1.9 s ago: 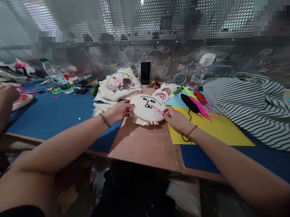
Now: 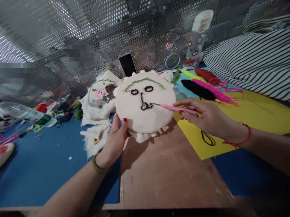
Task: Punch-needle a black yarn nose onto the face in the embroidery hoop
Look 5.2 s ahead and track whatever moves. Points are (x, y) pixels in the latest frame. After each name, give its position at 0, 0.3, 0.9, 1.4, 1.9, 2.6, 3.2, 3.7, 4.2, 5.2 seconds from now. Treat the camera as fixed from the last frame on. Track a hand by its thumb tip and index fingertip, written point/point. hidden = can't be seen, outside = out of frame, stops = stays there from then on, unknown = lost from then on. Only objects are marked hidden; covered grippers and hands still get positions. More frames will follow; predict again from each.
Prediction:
embroidery hoop with stitched face: (145, 103) (145, 103) (146, 103) (146, 102) (147, 103) (148, 104) (151, 106) stops
pink punch needle: (177, 108) (178, 107) (185, 104) (187, 104) (188, 104) (186, 105) (189, 110) (192, 109) stops
left hand: (128, 116)/(124, 104) (129, 116)/(124, 103) (128, 116)/(123, 103) (128, 116)/(124, 104) (128, 117)/(123, 104) (130, 118)/(127, 106) (131, 118)/(131, 107) stops
right hand: (179, 113)/(172, 107) (182, 111)/(175, 106) (186, 107)/(180, 104) (188, 105)/(182, 103) (188, 105)/(183, 103) (186, 106)/(184, 103) (184, 115)/(174, 109) (185, 112)/(177, 110) (185, 112)/(177, 109) (185, 110)/(179, 107)

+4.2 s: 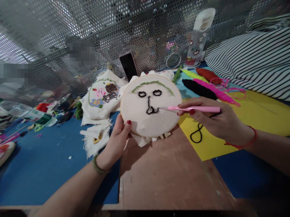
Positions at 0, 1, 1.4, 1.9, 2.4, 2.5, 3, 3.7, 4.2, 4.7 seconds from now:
embroidery hoop with stitched face: (151, 106) (151, 106) (151, 106) (151, 106) (152, 108) (152, 108) (154, 113) stops
pink punch needle: (192, 109) (192, 109) (192, 109) (192, 109) (191, 105) (191, 105) (185, 111) (188, 107) (190, 105) (183, 110)
left hand: (131, 119)/(130, 108) (131, 119)/(130, 107) (131, 118)/(130, 107) (131, 118)/(130, 107) (131, 118)/(131, 108) (132, 119)/(131, 108) (135, 121)/(134, 113) (137, 122)/(136, 118) (135, 120)/(136, 116) (137, 121)/(135, 114)
right hand: (186, 112)/(177, 110) (186, 111)/(180, 107) (187, 111)/(180, 109) (186, 111)/(180, 109) (184, 105)/(183, 104) (183, 106)/(183, 105) (177, 115)/(174, 113) (181, 107)/(180, 108) (184, 103)/(184, 103) (175, 114)/(171, 112)

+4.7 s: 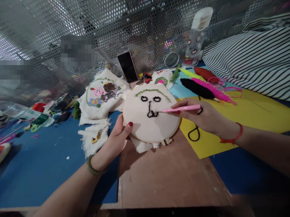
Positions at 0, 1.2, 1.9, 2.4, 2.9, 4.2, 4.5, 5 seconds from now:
pink punch needle: (181, 109) (178, 113) (189, 100) (181, 110) (180, 111) (186, 102) (187, 100) (181, 108)
left hand: (135, 121)/(133, 114) (135, 123)/(133, 113) (134, 121)/(134, 113) (136, 122)/(133, 113) (140, 123)/(136, 111) (139, 123)/(139, 114) (139, 122)/(138, 114) (141, 124)/(139, 112)
right hand: (172, 113)/(169, 111) (173, 115)/(169, 112) (184, 100)/(181, 100) (175, 112)/(171, 110) (171, 113)/(168, 111) (180, 101)/(179, 102) (182, 97)/(181, 99) (171, 111)/(169, 111)

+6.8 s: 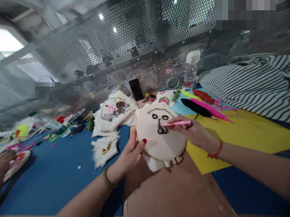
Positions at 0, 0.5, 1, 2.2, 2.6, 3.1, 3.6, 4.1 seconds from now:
pink punch needle: (176, 124) (183, 117) (187, 116) (185, 115) (184, 117) (186, 113) (184, 115) (186, 113)
right hand: (170, 125)/(168, 125) (179, 117)/(178, 119) (182, 114)/(181, 115) (182, 114)/(181, 114) (177, 117)/(176, 118) (183, 112)/(181, 113) (178, 115)/(176, 116) (183, 112)/(182, 112)

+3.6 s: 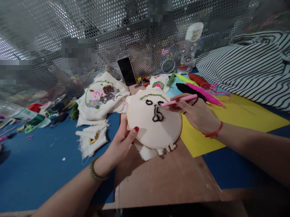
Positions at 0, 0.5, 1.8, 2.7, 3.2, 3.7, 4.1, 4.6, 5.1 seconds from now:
embroidery hoop with stitched face: (155, 119) (153, 117) (155, 119) (151, 120) (147, 129) stops
pink punch needle: (179, 101) (181, 98) (180, 99) (157, 116) stops
black yarn spool: (191, 92) (191, 92) (191, 92) (191, 92) (188, 93) (184, 94) (187, 90) (198, 76) (155, 148)
left hand: (140, 125)/(139, 114) (138, 124)/(139, 114) (139, 124)/(139, 113) (136, 122)/(136, 114) (135, 129)/(136, 115) unknown
right hand: (173, 100)/(171, 101) (180, 96)/(177, 97) (179, 96)/(175, 98) (171, 110)/(165, 104) (184, 98)/(187, 92) (188, 93)/(182, 92) (191, 88)/(182, 88) (202, 80)/(198, 70) (163, 150)/(151, 134)

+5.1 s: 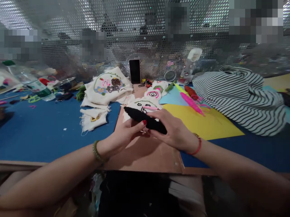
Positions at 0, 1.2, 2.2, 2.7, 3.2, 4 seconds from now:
embroidery hoop with stitched face: (145, 110) (147, 114) (146, 113) (142, 116) stops
black yarn spool: (145, 120) (119, 126) (112, 110) (105, 106) (105, 109) (98, 107)
left hand: (149, 122)/(150, 118) (124, 120)/(124, 124) (115, 105)/(119, 107) (111, 100)/(115, 100) (112, 103)/(112, 104) (107, 103)/(103, 98)
right hand: (150, 130)/(145, 115) (160, 109)/(159, 104) (160, 105)/(158, 100) (160, 107)/(153, 103) (149, 112)/(144, 109) (153, 108)/(152, 107)

